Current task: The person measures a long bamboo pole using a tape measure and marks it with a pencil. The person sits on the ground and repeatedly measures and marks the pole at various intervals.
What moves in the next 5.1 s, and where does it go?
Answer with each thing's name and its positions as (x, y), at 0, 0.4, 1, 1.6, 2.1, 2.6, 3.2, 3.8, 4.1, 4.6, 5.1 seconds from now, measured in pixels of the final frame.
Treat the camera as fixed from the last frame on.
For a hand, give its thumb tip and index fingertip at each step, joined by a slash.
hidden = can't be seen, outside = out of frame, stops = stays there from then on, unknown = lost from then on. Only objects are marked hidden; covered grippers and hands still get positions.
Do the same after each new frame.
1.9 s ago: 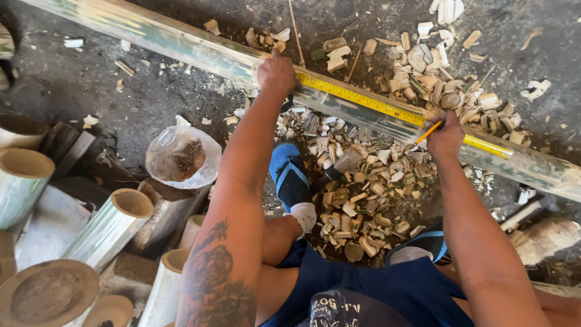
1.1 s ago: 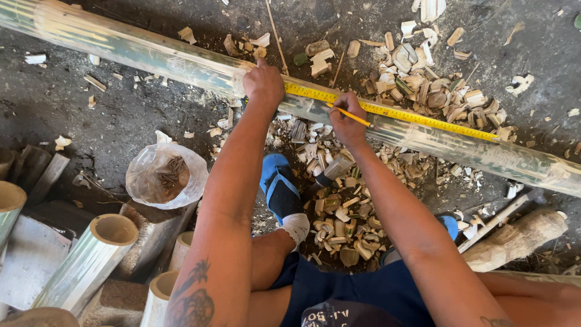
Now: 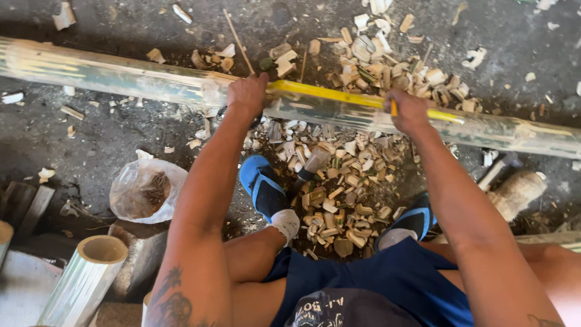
yellow tape measure with black case: (340, 96) (319, 97) (319, 100) (324, 101) (436, 96) (507, 127) (507, 131) (509, 132) (520, 133) (513, 134) (513, 133)
yellow pencil: (394, 108) (385, 112) (389, 113) (389, 111) (503, 112) (553, 149) (550, 151) (547, 150) (563, 151) (552, 152) (553, 152)
left hand: (263, 89)/(262, 81) (283, 97)/(269, 90) (283, 100)/(269, 91) (285, 103)/(269, 96) (406, 103)/(390, 98) (449, 120)/(434, 113) (450, 124)/(432, 116) (453, 123)/(434, 115) (456, 123)/(430, 115) (450, 125)/(427, 112) (447, 127)/(424, 110)
right hand: (384, 104)/(388, 102) (375, 105)/(380, 105) (375, 107)/(378, 103) (379, 104)/(382, 105) (489, 90)/(485, 95) (545, 133)/(543, 141) (546, 138)/(543, 148) (545, 139)/(547, 147) (561, 139)/(556, 145) (550, 140)/(548, 150) (551, 139)/(547, 148)

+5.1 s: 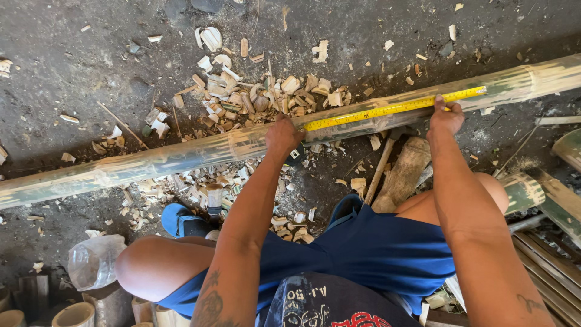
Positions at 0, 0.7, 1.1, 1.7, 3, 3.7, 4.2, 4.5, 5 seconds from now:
yellow tape measure with black case: (383, 111) (380, 112) (388, 110) (397, 108) (390, 109) (390, 109) (390, 109) (378, 109) (383, 111)
yellow pencil: (446, 108) (440, 109) (449, 107) hidden (448, 107) (446, 108) (491, 109) (530, 96) (514, 81)
left hand: (305, 134)/(284, 123) (305, 135)/(285, 124) (311, 129)/(292, 127) (306, 131)/(286, 125) (307, 134)/(287, 125) (308, 133)/(284, 121) (304, 135)/(289, 128) (300, 134)/(285, 129) (301, 135)/(285, 136)
right hand: (438, 96)/(441, 105) (433, 97)/(438, 106) (442, 97)/(447, 101) (456, 92)/(456, 97) (439, 98)/(444, 106) (437, 99)/(441, 106) (496, 95)/(494, 96) (502, 92)/(502, 89) (484, 89)/(490, 90)

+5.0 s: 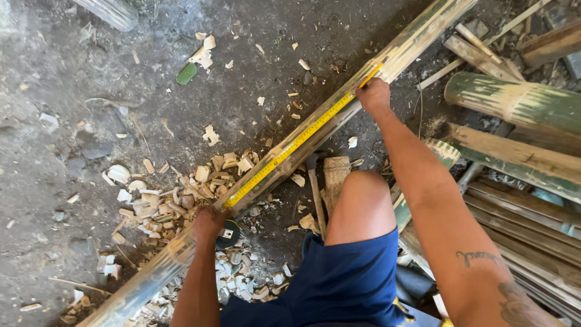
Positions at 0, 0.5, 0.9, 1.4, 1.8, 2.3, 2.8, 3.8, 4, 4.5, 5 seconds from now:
yellow tape measure with black case: (286, 153) (288, 153) (287, 154) (306, 100) (355, 82) (369, 66) (370, 39) (373, 82) stops
yellow pencil: (372, 74) (380, 75) (396, 93) (405, 65) (499, 10) hidden hidden (404, 49) (398, 50) (401, 51) (397, 53)
left hand: (229, 210)/(218, 218) (231, 208)/(212, 210) (239, 211)/(229, 215) (276, 159)/(279, 166) (311, 120)/(315, 129) (335, 98)/(333, 92) (330, 81)/(323, 80) (348, 107)/(338, 109) (350, 107)/(338, 110) (351, 105)/(338, 108) (355, 102)/(338, 103)
right hand: (355, 90)/(361, 88) (358, 90)/(362, 87) (371, 86)/(373, 85) (387, 81)/(380, 85) outside/(491, 3) (446, 17)/(463, 22) outside (390, 66)/(392, 71) (387, 71)/(390, 74) stops

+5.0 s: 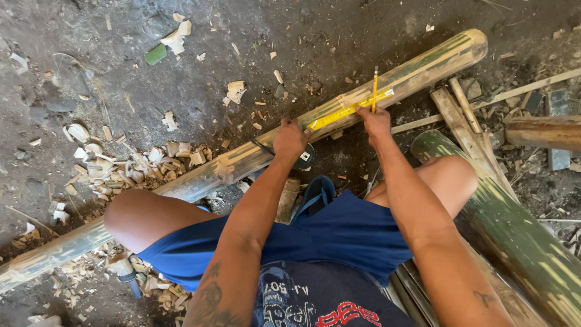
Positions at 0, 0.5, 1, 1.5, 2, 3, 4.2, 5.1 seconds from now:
yellow pencil: (375, 90) (364, 96) (364, 95) (368, 93) (356, 101) (359, 100) stops
right hand: (359, 107)/(361, 107) (352, 110)/(353, 111) (352, 110)/(357, 116) (356, 106)/(355, 110) stops

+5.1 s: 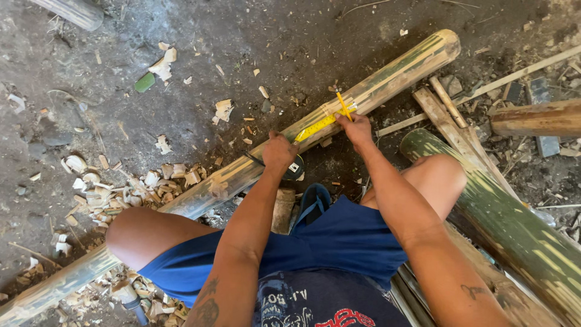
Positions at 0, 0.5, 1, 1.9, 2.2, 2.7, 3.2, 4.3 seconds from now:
yellow tape measure with black case: (316, 127) (316, 127) (317, 127) (312, 124) (253, 129) (137, 198) (123, 235) (140, 232)
yellow pencil: (344, 105) (345, 104) (345, 103) (347, 94) (249, 99) (167, 164) (146, 206) (166, 209)
left hand: (298, 145)/(281, 140) (298, 145)/(279, 138) (298, 145)/(280, 140) (295, 142)/(281, 139) (247, 141)/(241, 143) (116, 223)/(110, 221) (102, 255)/(93, 256) (120, 247)/(113, 251)
right hand: (337, 116)/(338, 120) (340, 114)/(338, 121) (340, 114)/(338, 121) (339, 106)/(336, 116) (261, 104)/(258, 99) (176, 168)/(182, 162) (151, 214)/(160, 204) (166, 213)/(175, 208)

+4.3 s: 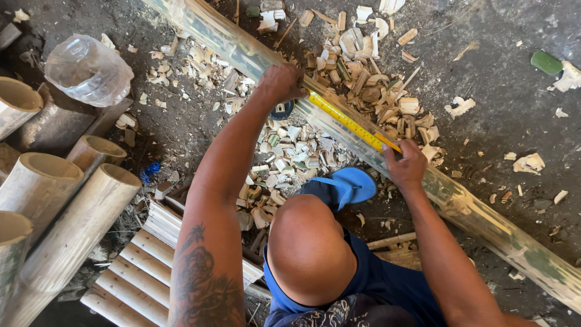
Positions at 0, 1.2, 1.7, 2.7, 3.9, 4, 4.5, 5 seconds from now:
yellow tape measure with black case: (340, 117) (345, 120) (343, 123) (351, 122) (337, 113) stops
yellow pencil: (389, 143) (414, 155) (404, 164) (410, 153) (403, 155) stops
left hand: (305, 97)/(295, 89) (293, 89)/(281, 81) (296, 94)/(284, 87) (307, 98)/(293, 91) (287, 82)/(271, 76) stops
right hand: (386, 145)/(393, 151) (408, 157)/(413, 160) (400, 161)/(405, 160) (402, 158)/(409, 156) (397, 157)/(399, 154) stops

